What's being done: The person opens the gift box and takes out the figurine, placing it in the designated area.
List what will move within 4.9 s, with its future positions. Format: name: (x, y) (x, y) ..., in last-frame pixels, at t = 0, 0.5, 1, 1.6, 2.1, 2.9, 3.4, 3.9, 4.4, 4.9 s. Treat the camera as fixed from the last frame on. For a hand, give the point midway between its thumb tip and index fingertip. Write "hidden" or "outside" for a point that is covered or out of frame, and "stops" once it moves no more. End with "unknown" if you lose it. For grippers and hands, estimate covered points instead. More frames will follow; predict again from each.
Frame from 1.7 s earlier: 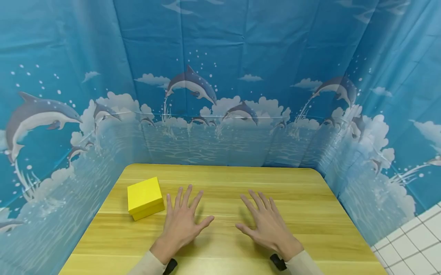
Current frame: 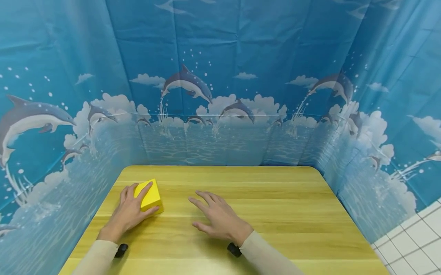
yellow gift box lid: (145, 196) (156, 200) (172, 202) (187, 206) (200, 210) (210, 214) (220, 215) (226, 216) (229, 216) (231, 216)
yellow gift box base: (147, 205) (157, 208) (173, 210) (188, 213) (200, 218) (210, 222) (220, 223) (226, 224) (229, 224) (231, 225)
left hand: (162, 195) (172, 199) (188, 205) (202, 208) (212, 213) (217, 214) (226, 215) (231, 215) (234, 216) (236, 216)
right hand: (197, 210) (185, 209) (185, 210) (200, 216) (213, 221) (225, 224) (235, 224) (242, 224) (245, 225) (247, 225)

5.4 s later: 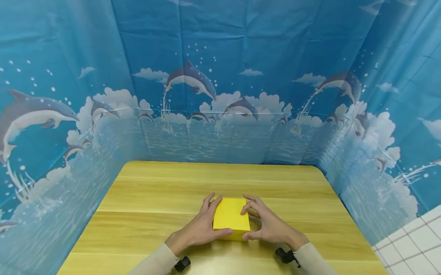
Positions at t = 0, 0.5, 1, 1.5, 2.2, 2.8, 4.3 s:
yellow gift box lid: (232, 215) (230, 214) (231, 215) (231, 215) (231, 215) (232, 212) (219, 204)
left hand: (234, 211) (229, 209) (227, 213) (227, 213) (228, 212) (228, 211) (217, 202)
right hand: (250, 225) (251, 211) (250, 213) (250, 213) (250, 212) (250, 211) (240, 193)

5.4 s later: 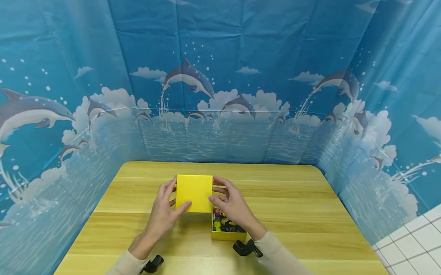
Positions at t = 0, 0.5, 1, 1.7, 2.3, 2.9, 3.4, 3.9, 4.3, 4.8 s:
yellow gift box lid: (194, 193) (188, 190) (183, 190) (176, 197) stops
left hand: (191, 189) (184, 188) (180, 190) (171, 200) (171, 204) (175, 202) (189, 202) (208, 207) (221, 212) (230, 213)
right hand: (218, 186) (211, 189) (204, 193) (195, 205) (190, 211) (191, 211) (197, 210) (212, 207) (224, 212) (234, 216)

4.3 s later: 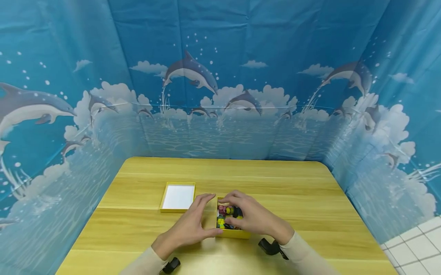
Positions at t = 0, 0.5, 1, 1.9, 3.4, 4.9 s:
black and yellow spiky figurine: (238, 218) (238, 218) (238, 218) (237, 216) (237, 203) (252, 191)
left hand: (226, 211) (235, 212) stops
right hand: (228, 211) (239, 215) (238, 217) (241, 218) (244, 205) (259, 197)

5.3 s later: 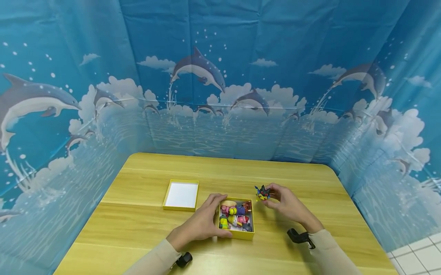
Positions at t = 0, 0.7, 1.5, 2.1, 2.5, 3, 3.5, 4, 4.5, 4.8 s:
right hand: (268, 198) (268, 203) (269, 204) (269, 203) (269, 201) (267, 199) (262, 197) (251, 203) (244, 208) (240, 210)

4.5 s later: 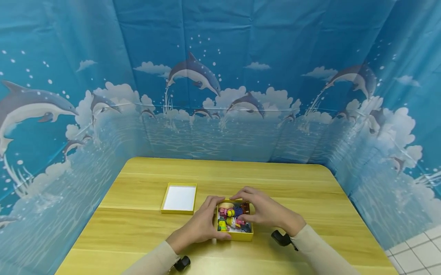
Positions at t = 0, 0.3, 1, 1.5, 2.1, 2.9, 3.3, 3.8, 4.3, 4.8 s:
right hand: (241, 209) (237, 211) (234, 218) (234, 218) (237, 216) (237, 213) (238, 213) (238, 214) (239, 214) (240, 207)

